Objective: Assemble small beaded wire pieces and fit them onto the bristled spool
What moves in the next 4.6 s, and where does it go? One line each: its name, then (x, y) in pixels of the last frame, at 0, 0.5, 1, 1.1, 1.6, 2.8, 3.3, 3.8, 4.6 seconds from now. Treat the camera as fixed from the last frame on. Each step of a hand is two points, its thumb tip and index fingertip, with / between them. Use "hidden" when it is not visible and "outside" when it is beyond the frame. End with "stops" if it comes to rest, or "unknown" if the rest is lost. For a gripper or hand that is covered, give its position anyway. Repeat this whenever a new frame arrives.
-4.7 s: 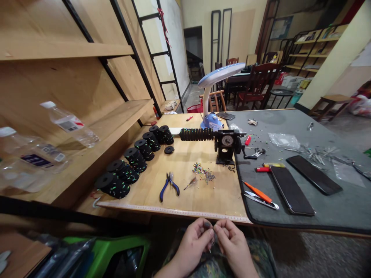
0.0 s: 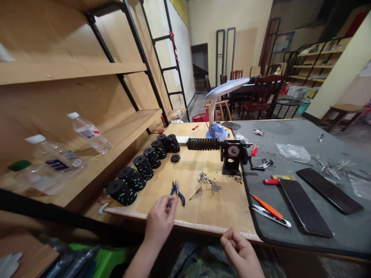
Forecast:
small white-stemmed tool with dark head: (170, 203) (166, 200) (163, 198) stops
left hand: (176, 202)/(177, 202) (167, 190)/(164, 185) (213, 197)/(215, 196) (213, 195)/(214, 194) (210, 201)/(213, 204) (220, 236)/(216, 238) (219, 236)/(216, 238) (219, 237)/(217, 239) (218, 242)/(221, 239)
right hand: (220, 236)/(224, 247) (223, 233)/(224, 244) (226, 235)/(228, 246) (228, 236)/(229, 246) (230, 236)/(231, 248) (215, 244)/(222, 257) (214, 244)/(222, 255) (215, 244)/(223, 255) (221, 239)/(224, 252)

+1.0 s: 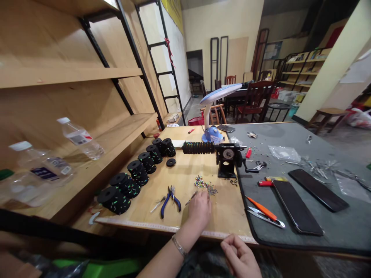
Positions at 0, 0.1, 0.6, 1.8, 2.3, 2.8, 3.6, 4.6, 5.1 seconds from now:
left hand: (209, 200)/(211, 200) (209, 198)/(210, 198) (206, 205)/(209, 208) (216, 241)/(212, 243) (216, 241)/(213, 243) (216, 242)/(213, 244) (215, 247)/(218, 244) (191, 224)/(188, 232) (193, 242)/(190, 255)
right hand: (223, 239)/(224, 250) (224, 240)/(225, 251) (226, 240)/(228, 252) (211, 249)/(219, 262) (210, 249)/(219, 261) (211, 249)/(219, 260) (217, 244)/(221, 258) (218, 228)/(214, 232) (226, 214)/(215, 206)

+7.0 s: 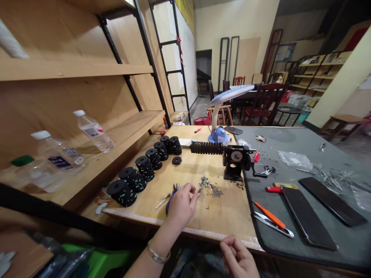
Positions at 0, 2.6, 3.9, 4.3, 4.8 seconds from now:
small white-stemmed tool with dark head: (163, 201) (174, 208) (212, 250) (209, 251) (208, 249)
small needle tool with brown handle: (199, 192) (193, 203) stops
left hand: (196, 193)/(195, 194) (178, 209)/(177, 213) (219, 251)/(213, 252) (217, 250)/(214, 254) (212, 252)/(210, 255)
right hand: (223, 242)/(222, 251) (223, 241)/(221, 251) (217, 246)/(219, 257) (218, 252)/(219, 262) (214, 258)/(216, 268)

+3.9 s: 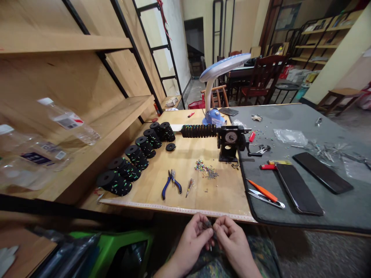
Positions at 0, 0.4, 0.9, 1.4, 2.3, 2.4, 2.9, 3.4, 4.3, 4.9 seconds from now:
small white-stemmed tool with dark head: (208, 227) (205, 228) (204, 225) (205, 224) (206, 224) (206, 224) (208, 227) (206, 228) (202, 227) (201, 219)
left hand: (215, 226)/(210, 227) (213, 225)/(210, 229) (209, 227)/(207, 230) (210, 225)/(208, 228) (210, 226)/(209, 229) (210, 226)/(209, 229) (210, 228)/(211, 232) (212, 231)/(212, 229) (211, 229)/(212, 233) (207, 218)/(209, 222)
right hand: (213, 222)/(215, 231) (214, 227)/(215, 235) (211, 232)/(213, 240) (207, 234)/(215, 242) (211, 230)/(216, 239) (211, 229)/(216, 239) (214, 225)/(214, 229) (217, 222)/(220, 231) (215, 230)/(215, 233) (214, 232)/(212, 235)

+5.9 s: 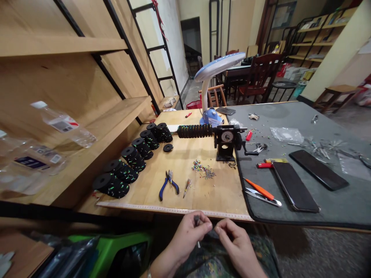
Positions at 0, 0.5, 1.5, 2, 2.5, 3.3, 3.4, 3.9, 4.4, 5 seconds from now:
small white-stemmed tool with dark head: (198, 229) (199, 226) (199, 216) (177, 199) (160, 186) stops
small needle tool with brown handle: (187, 186) (187, 186) (187, 186) (187, 186) (188, 183) (206, 216) (208, 217) (210, 218) (208, 220) (204, 221)
left hand: (215, 223)/(209, 229) (210, 228)/(208, 235) (204, 221)/(202, 221) (160, 183)/(164, 181) (187, 186)/(189, 180) (213, 218)/(206, 219) (215, 219)/(207, 221) (218, 222)/(208, 224) (215, 223)/(213, 224) (213, 222)/(210, 227)
right hand: (216, 227)/(217, 236) (210, 222)/(204, 214) (214, 222)/(218, 233) unknown

